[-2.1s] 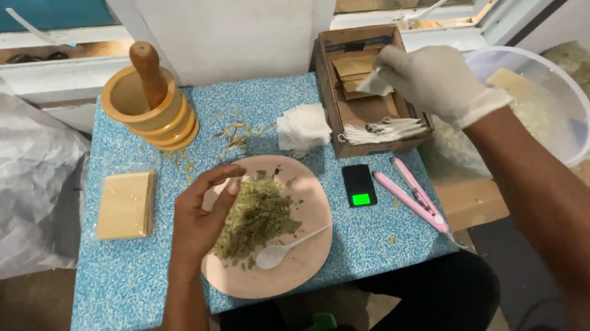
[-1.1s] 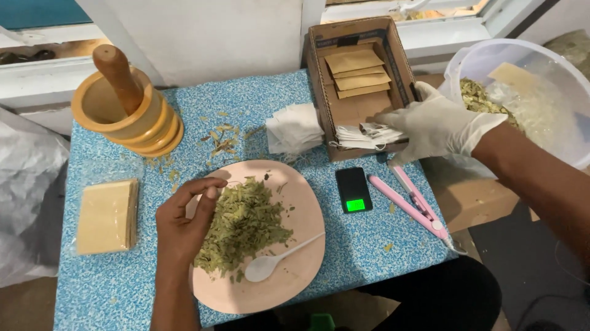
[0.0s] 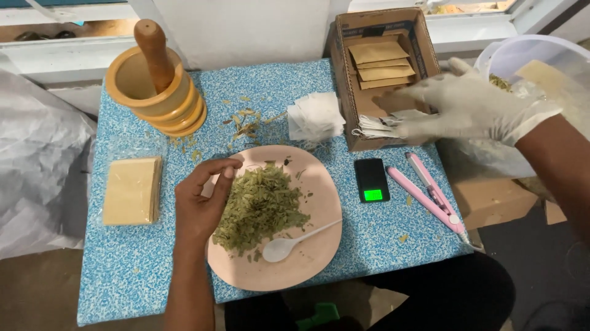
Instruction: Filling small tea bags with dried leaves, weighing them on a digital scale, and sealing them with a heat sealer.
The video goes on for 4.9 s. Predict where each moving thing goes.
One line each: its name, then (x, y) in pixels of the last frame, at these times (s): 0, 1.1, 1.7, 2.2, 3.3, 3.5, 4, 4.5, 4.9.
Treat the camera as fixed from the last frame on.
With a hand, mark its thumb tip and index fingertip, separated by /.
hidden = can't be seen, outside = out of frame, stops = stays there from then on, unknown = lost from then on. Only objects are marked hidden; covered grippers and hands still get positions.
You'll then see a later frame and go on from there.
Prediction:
white paper tea bag: hidden hidden (315, 110) (299, 110) (294, 174) (291, 173) (296, 170) (291, 165) (285, 172)
left hand: (231, 170)/(238, 163) (213, 169)/(223, 159) (212, 165)/(222, 157) (262, 152)/(253, 115) (281, 179)/(294, 178) (281, 176)/(290, 165) (285, 170)/(293, 152) (279, 166)/(289, 146) (290, 199)/(280, 138)
right hand: (394, 132)/(392, 98) (328, 131)/(337, 117) (326, 121)/(330, 108) (306, 115)/(313, 110) (313, 180)/(308, 154) (306, 187)/(306, 168) (297, 173)/(302, 164) (305, 173)/(300, 150) (304, 185)/(301, 169)

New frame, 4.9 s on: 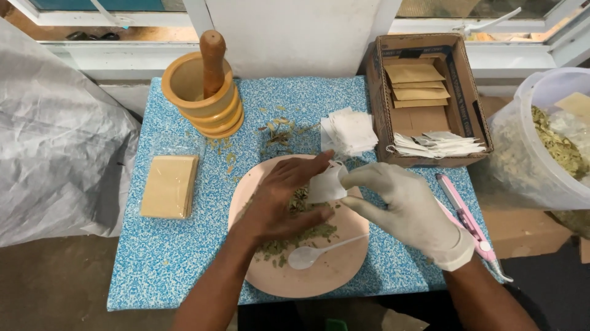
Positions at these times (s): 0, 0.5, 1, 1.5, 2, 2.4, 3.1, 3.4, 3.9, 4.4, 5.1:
white paper tea bag: (327, 185) (314, 176) (284, 154) (268, 161) (261, 162) stops
left hand: (331, 211)/(327, 152) (315, 190)/(318, 161) (291, 166)/(289, 139) (274, 170)/(273, 146) (268, 172)/(265, 149) (266, 173)/(264, 148) stops
right hand: (345, 199)/(342, 183) (347, 206)/(352, 177) (343, 251)/(345, 244) (309, 225)/(320, 226) (314, 219)/(326, 221) (336, 165)/(341, 160) (334, 179)/(333, 172) (339, 177)/(338, 167) (336, 180)/(341, 181) (335, 171)/(344, 178) (324, 183)/(339, 182)

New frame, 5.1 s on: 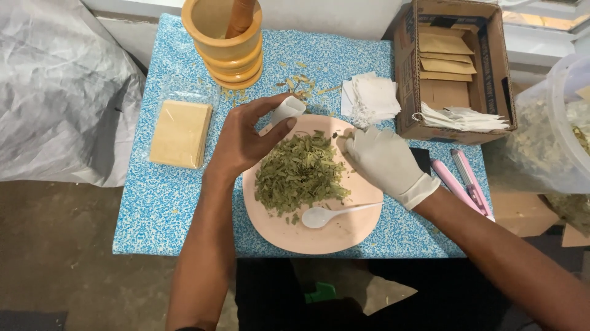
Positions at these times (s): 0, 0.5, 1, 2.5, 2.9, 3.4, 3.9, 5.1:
white paper tea bag: (288, 110) (282, 106) (275, 101) (295, 117) (316, 144) (325, 160) (324, 155) (307, 129)
white plastic spoon: (334, 213) (334, 213) (334, 213) (344, 176) (370, 167) (373, 151) (361, 145) (378, 160)
left hand: (291, 121)/(295, 95) (289, 116)/(290, 89) (282, 114)/(280, 87) (300, 131)/(303, 105) (319, 159)/(323, 129) (331, 175)/(342, 144) (330, 171)/(344, 130) (308, 149)/(308, 77)
right hand: (343, 145)/(358, 146) (342, 133)/(356, 126) (316, 85)/(325, 81) (357, 171)/(367, 174) (395, 165)/(390, 166) (403, 151)/(392, 139) (403, 123)/(400, 143) (396, 154)/(402, 159)

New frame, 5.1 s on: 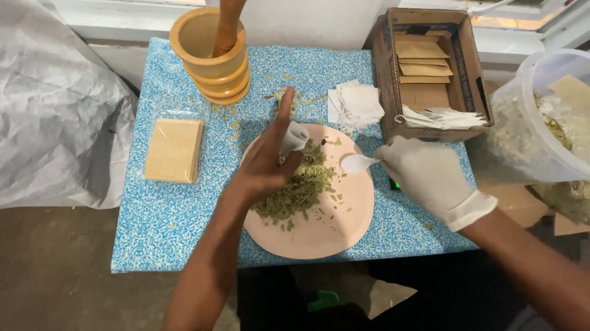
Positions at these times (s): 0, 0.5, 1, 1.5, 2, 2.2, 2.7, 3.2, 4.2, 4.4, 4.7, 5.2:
white paper tea bag: (294, 138) (297, 144) (299, 147) (310, 164) (314, 167) (314, 165) (312, 158) (292, 145) (297, 157) (303, 161) (307, 165) (313, 166)
white plastic spoon: (365, 163) (337, 179) (355, 167) (360, 153) (347, 153) (332, 154) (322, 148) (364, 193) (354, 170) (363, 155) (352, 155) (339, 155)
left hand: (297, 156)/(291, 89) (300, 160)/(315, 111) (297, 167)/(322, 126) (308, 181)/(330, 146) (315, 186)/(325, 151) (317, 185)/(325, 153) (318, 177)/(318, 149) (309, 153)/(302, 132) (309, 170)/(313, 143) (310, 179)/(316, 150) (316, 181)/(321, 154) (318, 185)/(321, 158)
right hand: (382, 156)/(388, 160) (348, 178)/(348, 176) (376, 161)/(368, 165) (388, 152)/(376, 142) (393, 129)/(387, 148) (367, 129)/(376, 156) (374, 136)/(370, 170) (381, 182)/(377, 189) (374, 163)/(366, 168) (393, 157)/(380, 147) (379, 154)/(366, 144) (375, 144)/(368, 147)

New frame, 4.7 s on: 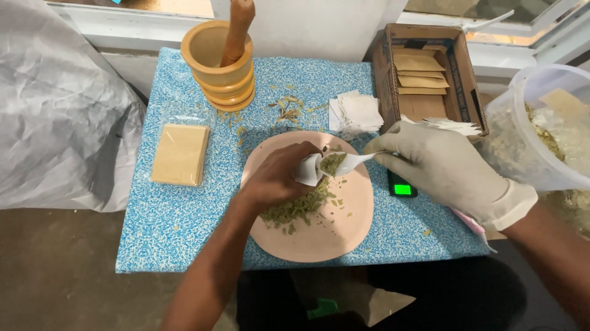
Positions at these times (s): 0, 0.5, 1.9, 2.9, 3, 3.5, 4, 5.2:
white paper tea bag: (310, 170) (315, 171) (300, 131) (339, 150) (339, 152) (355, 152) (417, 158) (415, 165)
white plastic spoon: (353, 161) (341, 161) (333, 202) (333, 210) stops
left hand: (318, 186)/(323, 160) (320, 190)/(323, 164) (305, 150)/(293, 115) (330, 157)/(330, 150) (334, 156)/(336, 149) (338, 159)/(341, 152) (261, 145)/(270, 135) (255, 161)/(258, 153)
right hand: (379, 160)/(366, 151) (376, 151)/(368, 154) (346, 206)/(350, 202) (361, 152)/(360, 147) (347, 160)/(346, 152) (360, 165)/(361, 146) (427, 165)/(431, 164) (427, 168)/(424, 158)

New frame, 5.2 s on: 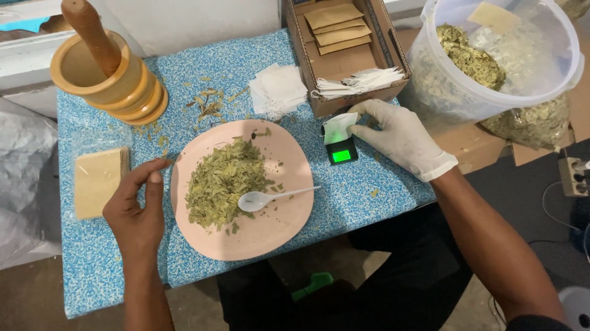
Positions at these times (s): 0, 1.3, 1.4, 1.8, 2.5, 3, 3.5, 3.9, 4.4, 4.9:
white paper tea bag: (339, 129) (281, 164) (272, 167) (277, 175) (282, 177) (275, 179) (283, 172) (285, 157) (342, 126) (340, 127)
left hand: (156, 174)/(161, 164) (292, 190)/(272, 149) (283, 181)/(270, 151) (275, 177)/(274, 181) (277, 199)/(271, 189) (270, 177)/(266, 150) (268, 176)/(252, 135) (265, 163)/(246, 124) (248, 156)/(225, 117) (242, 161)/(229, 124)
right hand: (351, 129)/(347, 120) (291, 155)/(291, 149) (281, 164)/(280, 154) (276, 166)/(278, 159) (282, 170)/(273, 167) (296, 159)/(289, 150) (287, 170)/(290, 169) (297, 162)/(297, 147) (355, 131)/(357, 128) (350, 131)/(350, 120)

